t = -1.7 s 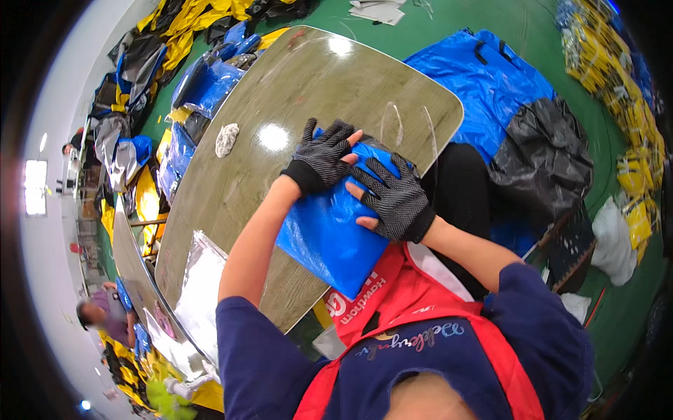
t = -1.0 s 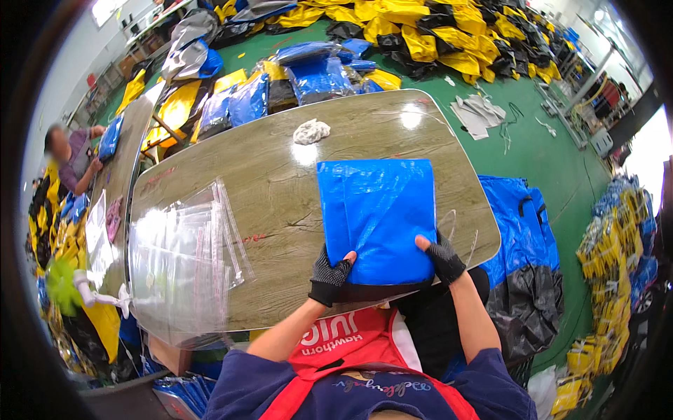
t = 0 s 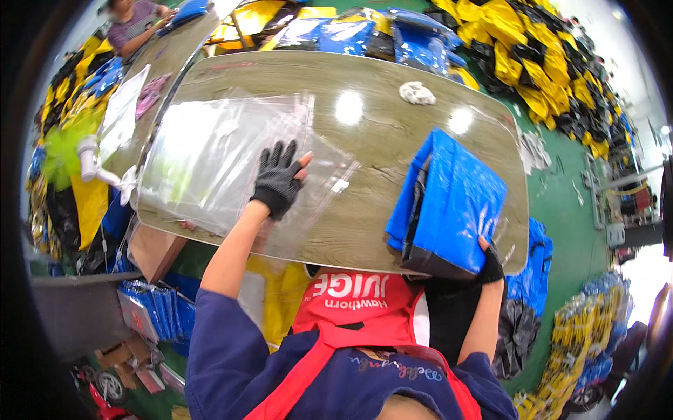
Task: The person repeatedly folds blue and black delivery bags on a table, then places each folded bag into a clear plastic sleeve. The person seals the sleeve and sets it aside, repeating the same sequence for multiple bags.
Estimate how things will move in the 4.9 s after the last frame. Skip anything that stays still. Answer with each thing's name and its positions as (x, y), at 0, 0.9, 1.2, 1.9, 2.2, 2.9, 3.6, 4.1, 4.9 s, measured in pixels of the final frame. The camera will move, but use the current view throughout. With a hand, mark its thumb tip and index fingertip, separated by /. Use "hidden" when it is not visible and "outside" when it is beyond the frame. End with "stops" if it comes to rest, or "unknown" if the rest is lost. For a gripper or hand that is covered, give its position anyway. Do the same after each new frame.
blue and black delivery bag: (450, 207) (409, 250) (415, 253) (424, 263) (428, 265) (365, 275) (372, 282) (364, 289) (346, 284)
clear plastic sleeve: (289, 189) (315, 186) (317, 187) (334, 195) (338, 200) (350, 191) (384, 185) (402, 192) (387, 184)
left hand: (298, 176)/(304, 156) (317, 194)/(322, 173) (317, 187)/(321, 170) (347, 213)/(356, 191) (345, 210)/(354, 191) (350, 222)/(362, 199) (352, 243)/(356, 205) (335, 245)/(340, 221) (294, 210)/(287, 199)
right hand: (480, 238)/(473, 233) (455, 260)/(450, 245) (461, 268)/(453, 253) (475, 281)/(473, 259) (474, 278)/(471, 262) (410, 286)/(413, 261) (415, 183)/(410, 191) (416, 243)/(410, 236) (424, 232)/(419, 238)

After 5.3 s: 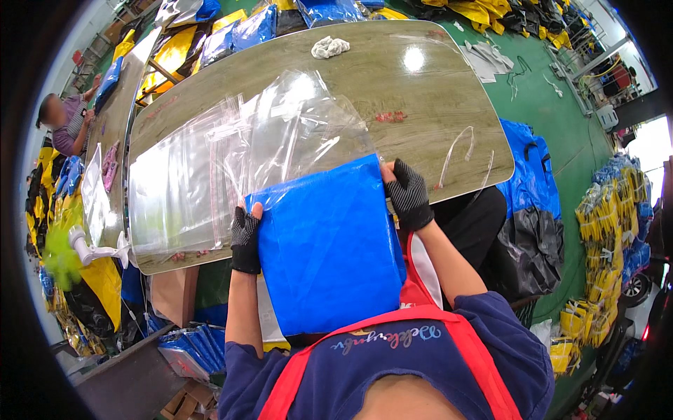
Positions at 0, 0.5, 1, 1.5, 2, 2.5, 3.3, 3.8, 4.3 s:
blue and black delivery bag: (327, 250) (343, 248) (353, 247) (355, 244) (352, 250) (369, 245) (335, 149) (368, 158) (427, 84)
clear plastic sleeve: (305, 142) (325, 151) (349, 168) (363, 176) (363, 189) (383, 197) (322, 135) (369, 149) (432, 59)
left hand: (258, 204)/(254, 196) (294, 251)/(288, 230) (311, 309)/(295, 254) (295, 237)/(295, 207) (299, 246)/(308, 224) (329, 228)/(318, 199) (354, 230)/(349, 220) (431, 222)/(459, 175) (399, 153)/(382, 118)
right hand: (383, 171)/(380, 172) (407, 219)/(407, 215) (405, 302)/(406, 241) (425, 283)/(407, 231) (412, 299)/(406, 257) (426, 256)/(418, 225) (418, 215)/(455, 168) (427, 216)/(446, 174) (494, 168)/(465, 138)

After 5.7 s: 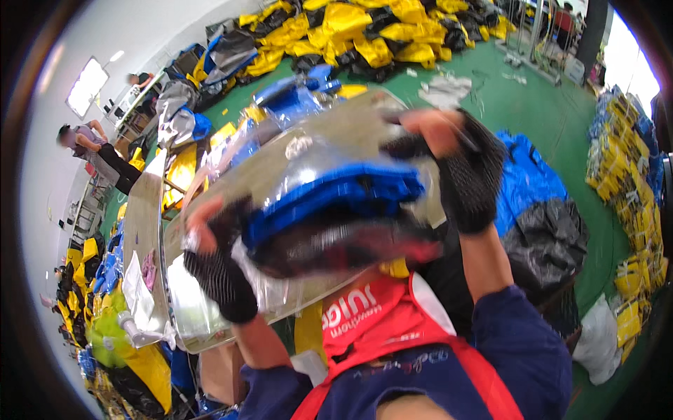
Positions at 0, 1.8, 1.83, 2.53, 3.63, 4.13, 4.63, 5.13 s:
blue and black delivery bag: (336, 215) (351, 265) (351, 265) (351, 265) (360, 272) (371, 288) hidden hidden
clear plastic sleeve: (336, 210) (350, 251) (351, 251) (349, 252) (360, 266) (368, 278) hidden hidden
thin adhesive backing strip: hidden (288, 199) (296, 191) (384, 70) hidden hidden hidden hidden
blue and black delivery bag: (536, 210) (536, 210) (536, 210) (536, 210) (536, 210) (536, 210) (519, 215) (519, 212)
left hand: (189, 218)/(218, 193) (282, 205)/(296, 203) (282, 205)/(296, 203) (275, 204)/(287, 204) (285, 274)/(299, 261) (317, 279)/(312, 264) (331, 182)/(329, 166) (435, 249)/(438, 231)
right hand: (420, 108)/(403, 114) (290, 188)/(293, 186) (291, 173)/(296, 172) (377, 81)/(380, 78) (421, 220)/(399, 218) (482, 211)/(489, 206) (439, 243)/(440, 241) (450, 213)/(452, 215)

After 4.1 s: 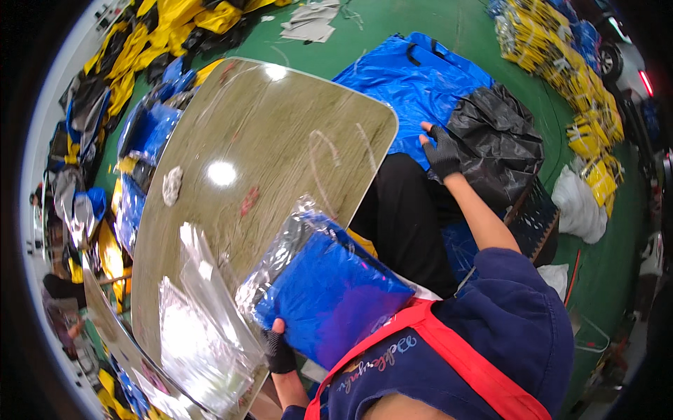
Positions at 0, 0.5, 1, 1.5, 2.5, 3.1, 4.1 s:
blue and black delivery bag: (447, 110) (449, 126) (447, 123) (340, 204) (250, 245) (248, 217) (260, 288)
left hand: (273, 320)/(258, 299) (224, 199)/(213, 182) (373, 228)/(367, 202) (106, 261)/(150, 229) (168, 339)/(163, 338) (309, 244)/(287, 201) (263, 294)/(239, 280)
right hand: (408, 147)/(413, 136) (372, 189)/(372, 185) (370, 153)/(372, 153) (376, 357)/(353, 358) (307, 157)/(308, 135) (200, 44)/(201, 35) (342, 271)/(302, 255)

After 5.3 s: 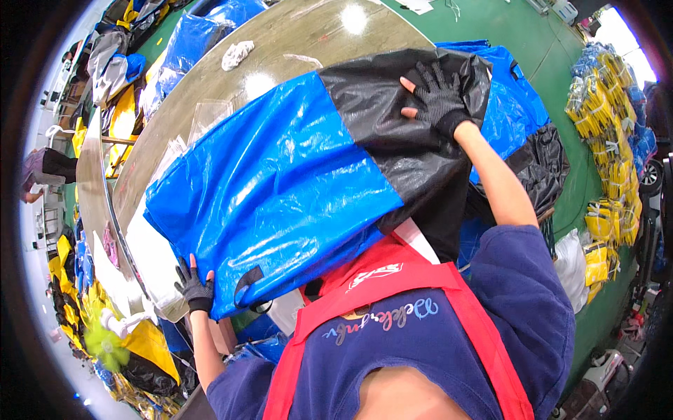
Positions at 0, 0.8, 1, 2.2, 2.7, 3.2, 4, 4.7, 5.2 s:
blue and black delivery bag: (321, 173) (314, 153) (303, 167) (313, 152) (317, 143) (257, 185) (257, 187) (302, 151) (314, 154)
left hand: (215, 264)/(193, 246) (330, 191)/(336, 152) (253, 236)/(239, 194) (339, 149)/(321, 116) unknown
right hand: (406, 111)/(407, 78) (365, 98)/(372, 93) (373, 103)/(385, 101) (419, 86)/(422, 65) (458, 70)/(465, 66) (321, 170)/(297, 147) (241, 207)/(235, 175) (291, 231)/(276, 214) (324, 168)/(321, 128)

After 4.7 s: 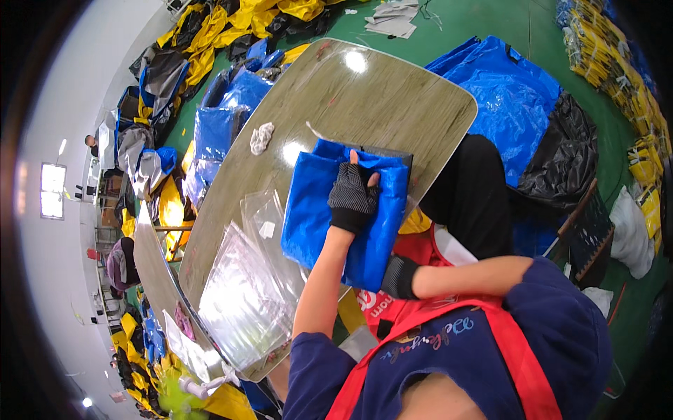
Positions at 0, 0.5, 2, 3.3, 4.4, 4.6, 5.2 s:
blue and black delivery bag: (345, 215) (355, 217) (371, 154) (380, 216) (366, 283) (360, 289) (382, 276)
clear plastic sleeve: (268, 236) (268, 236) (283, 262) (287, 266) (285, 238) (281, 235) (317, 224)
left hand: (370, 176)/(351, 155) (344, 191)/(348, 167) (293, 279)/(268, 271) (294, 262)/(291, 248) (315, 292)/(288, 285) (300, 302)/(303, 294) (343, 310)/(342, 293)
right hand: (354, 287)/(337, 275) (367, 227)/(353, 192) (408, 147)/(405, 128) (411, 192)/(401, 166) (352, 223)/(351, 214) (342, 226)/(356, 225) (428, 245)/(428, 245)

